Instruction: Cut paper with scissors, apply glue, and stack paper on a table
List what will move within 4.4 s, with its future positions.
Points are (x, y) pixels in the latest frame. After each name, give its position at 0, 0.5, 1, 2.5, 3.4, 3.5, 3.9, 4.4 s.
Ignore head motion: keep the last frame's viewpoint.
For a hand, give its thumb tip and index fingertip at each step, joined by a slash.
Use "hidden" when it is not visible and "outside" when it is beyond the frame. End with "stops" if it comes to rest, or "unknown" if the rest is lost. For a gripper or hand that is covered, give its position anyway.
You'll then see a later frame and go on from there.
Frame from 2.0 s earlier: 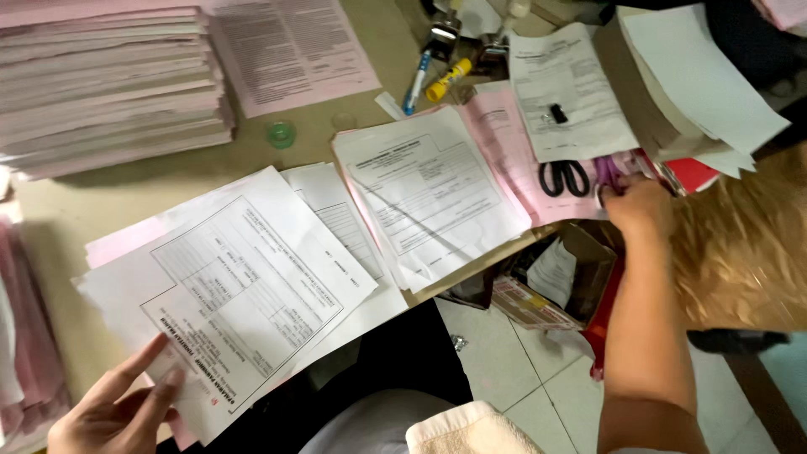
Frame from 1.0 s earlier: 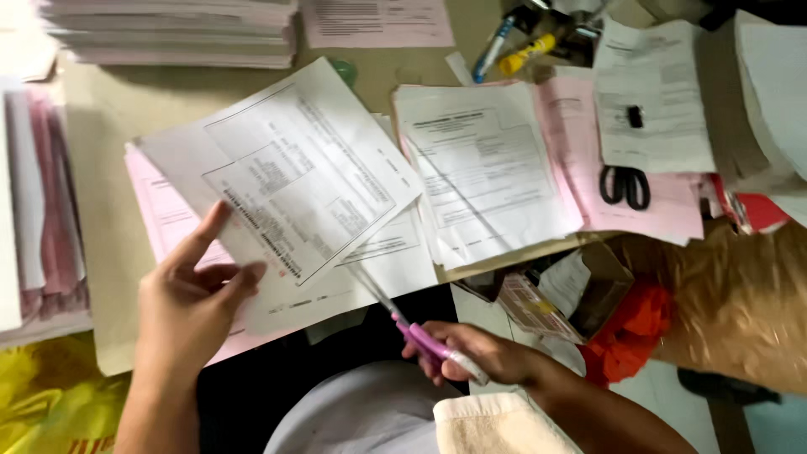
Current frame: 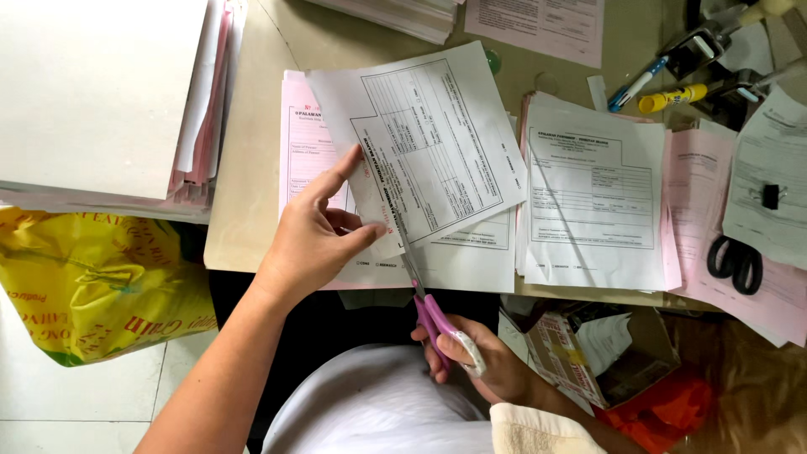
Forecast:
purple-handled scissors: (427, 308) (422, 305) (419, 304) (414, 298) (482, 322) (479, 322) (456, 325) (453, 323)
white printed form: (422, 145) (416, 149) (411, 148) (418, 164) (421, 223) (427, 236) (412, 278) (413, 277)
left hand: (380, 229)/(357, 148) (378, 230)/(356, 148) (378, 229)/(355, 146) (383, 244)/(366, 160) (365, 291)/(370, 196) (361, 298)/(375, 207) (358, 325)/(391, 234) (355, 324)/(395, 235)
right hand: (439, 337)/(414, 338) (433, 341)/(411, 338) (428, 341)/(409, 337) (415, 332)/(400, 330) (510, 349)/(492, 355) (498, 345)/(484, 352) (475, 353)/(473, 350) (474, 351)/(463, 350)

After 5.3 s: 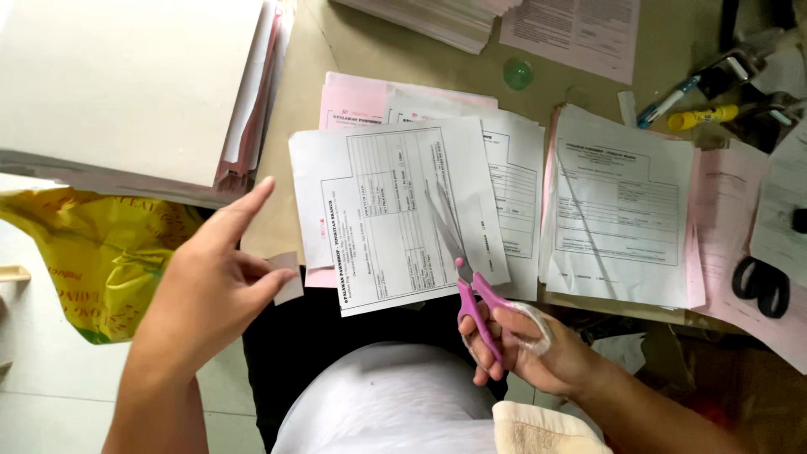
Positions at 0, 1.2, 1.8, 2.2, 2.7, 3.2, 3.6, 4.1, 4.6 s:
purple-handled scissors: (468, 280) (483, 196) (436, 300) (437, 297) (436, 296) (434, 299) (466, 322) (479, 333) (482, 337)
small paper slip: (285, 277) (427, 270) (439, 206) (443, 206) (443, 206) (431, 220) (416, 248) (406, 270) (409, 276)
left hand: (286, 277)/(271, 179) (413, 274)/(413, 274) (424, 213)/(420, 221) (432, 214)/(431, 221) (430, 213)/(430, 220) (429, 211)/(428, 220) (417, 242)/(408, 253) (413, 270)/(391, 279) (418, 273)/(401, 280)
right hand: (497, 313)/(463, 330) (442, 263)/(450, 234) (427, 344)/(415, 323) (432, 338)/(418, 319) (429, 331)/(418, 322) (425, 334)/(414, 328) (475, 360)/(454, 349) (488, 369)/(477, 363) (490, 374)/(480, 370)

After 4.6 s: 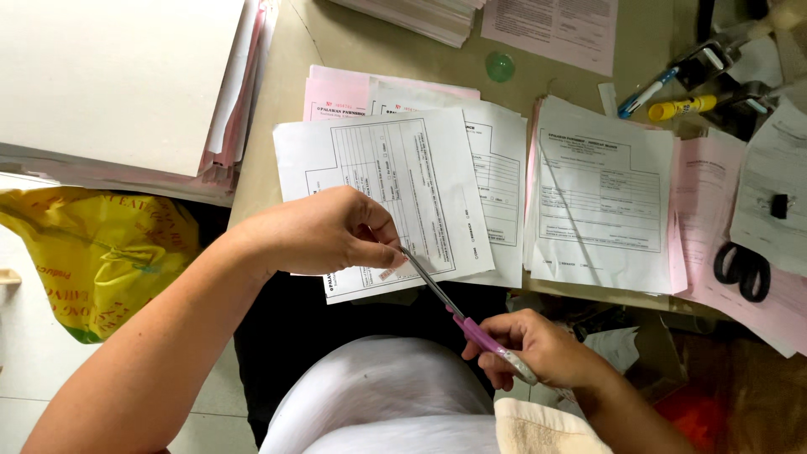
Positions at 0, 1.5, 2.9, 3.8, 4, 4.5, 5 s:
purple-handled scissors: (468, 325) (506, 188) stops
small paper slip: (393, 265) hidden hidden hidden hidden (377, 181) (377, 181)
yellow glue stick: (685, 107) (685, 107) outside (526, 192) (435, 184) (408, 168) (411, 176)
yellow glue cap: (659, 112) (659, 112) (395, 144) (399, 55) stops
left hand: (401, 262)/(386, 269) (348, 197)/(355, 180) (431, 153)/(409, 126) (333, 140)/(380, 140) (325, 199)/(362, 198) (334, 213)/(359, 213) (341, 216)/(362, 211)
right hand: (477, 362)/(468, 359) (770, 138)/(758, 121) outside (510, 210)/(514, 180) (428, 197)/(421, 174) (402, 187)/(404, 163) (411, 195)/(406, 163)

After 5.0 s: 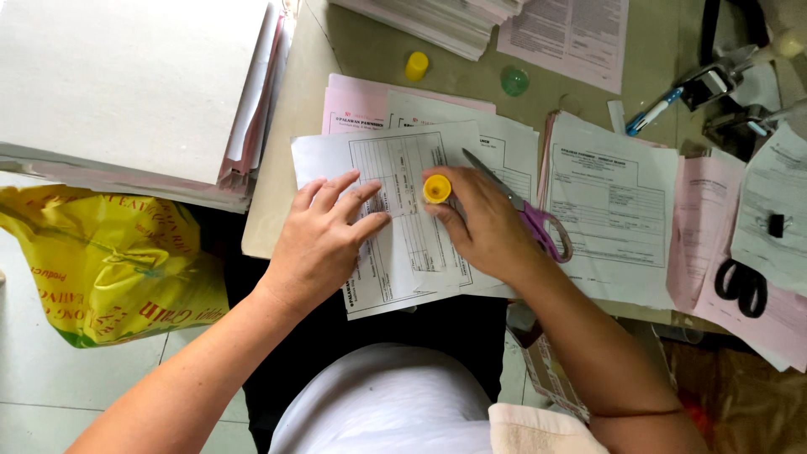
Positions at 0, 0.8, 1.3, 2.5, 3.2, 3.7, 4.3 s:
white printed form: (395, 217) (390, 217) (412, 203) stops
small paper slip: (401, 197) (384, 202) hidden (596, 139) (590, 137) stops
yellow glue stick: (436, 189) (414, 182) (537, 151) (635, 144) (630, 139) (644, 143) (742, 104)
left hand: (359, 225)/(380, 221) (340, 230)/(365, 198) (347, 228)/(373, 194) (575, 125)/(584, 112) (573, 136)/(577, 114) (568, 142)/(572, 112) (563, 136)/(569, 113)
right hand: (433, 207)/(428, 175) (411, 201)/(407, 163) (524, 166)/(568, 114) (642, 147)/(671, 130) (633, 140)/(663, 124) (642, 145)/(682, 133) (717, 112)/(752, 87)

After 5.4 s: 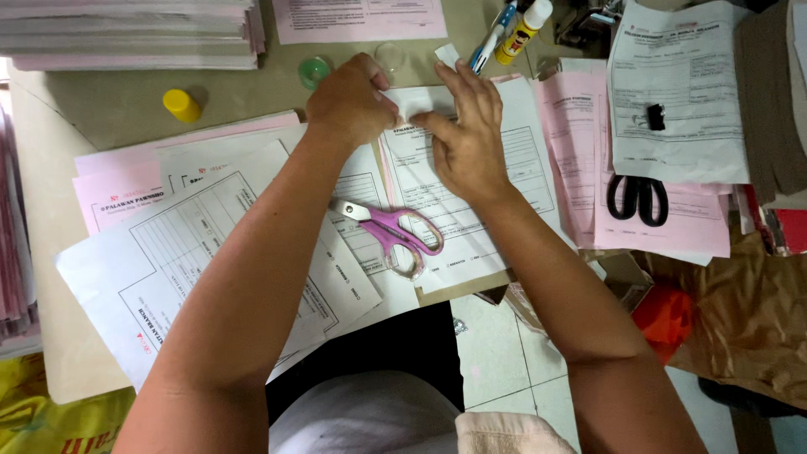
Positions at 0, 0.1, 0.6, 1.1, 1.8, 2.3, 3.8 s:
purple-handled scissors: (375, 219) (375, 219) (375, 219) (375, 219) (375, 219) (353, 217) (392, 184)
white printed form: (212, 271) (212, 271) (212, 271) (212, 271) (212, 271) (185, 297) (165, 344)
left hand: (394, 125)/(385, 93) (395, 125)/(384, 94) (396, 124)/(383, 90) (390, 125)/(384, 91) (200, 207)/(203, 186) (195, 385)/(179, 370) (117, 443)/(157, 435)
right hand: (440, 126)/(415, 116) (444, 129)/(418, 119) (442, 124)/(416, 122) (435, 131)/(404, 121) (433, 131)/(397, 107) (346, 240)/(337, 207) (385, 196)/(375, 161)

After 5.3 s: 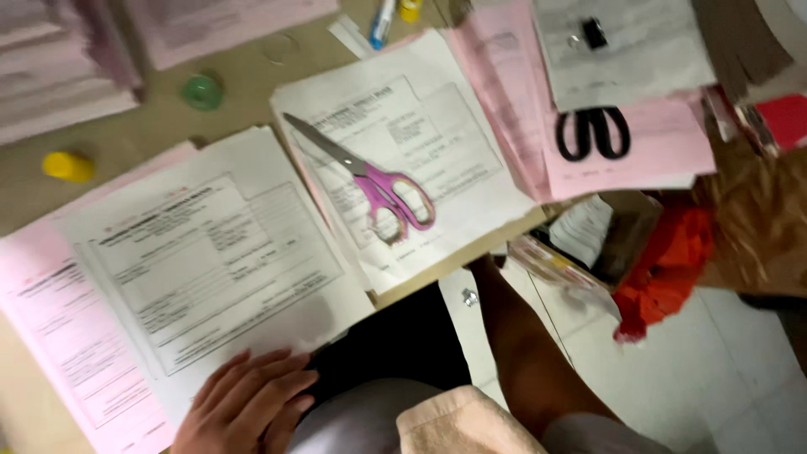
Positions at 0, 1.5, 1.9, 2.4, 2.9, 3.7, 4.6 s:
purple-handled scissors: (368, 177) (544, 94) (552, 106) stops
white printed form: (401, 158) (402, 167) (278, 206) (241, 282) (216, 254) (24, 270) hidden
pink printed form: hidden hidden hidden hidden (291, 298) (83, 229) (140, 325)
white printed form: hidden hidden hidden hidden (283, 360) (208, 312) (355, 215)
left hand: (306, 393)/(310, 377) (357, 268)/(376, 265) (125, 344)/(129, 317) (178, 435)/(179, 421) (237, 427)/(206, 406) outside (339, 338)/(355, 314)
right hand: (466, 240)/(471, 238) (553, 128)/(549, 97) (396, 282)/(390, 276) (352, 338)/(326, 293) (340, 316)/(320, 313) (327, 354)/(308, 358) (462, 273)/(463, 273)

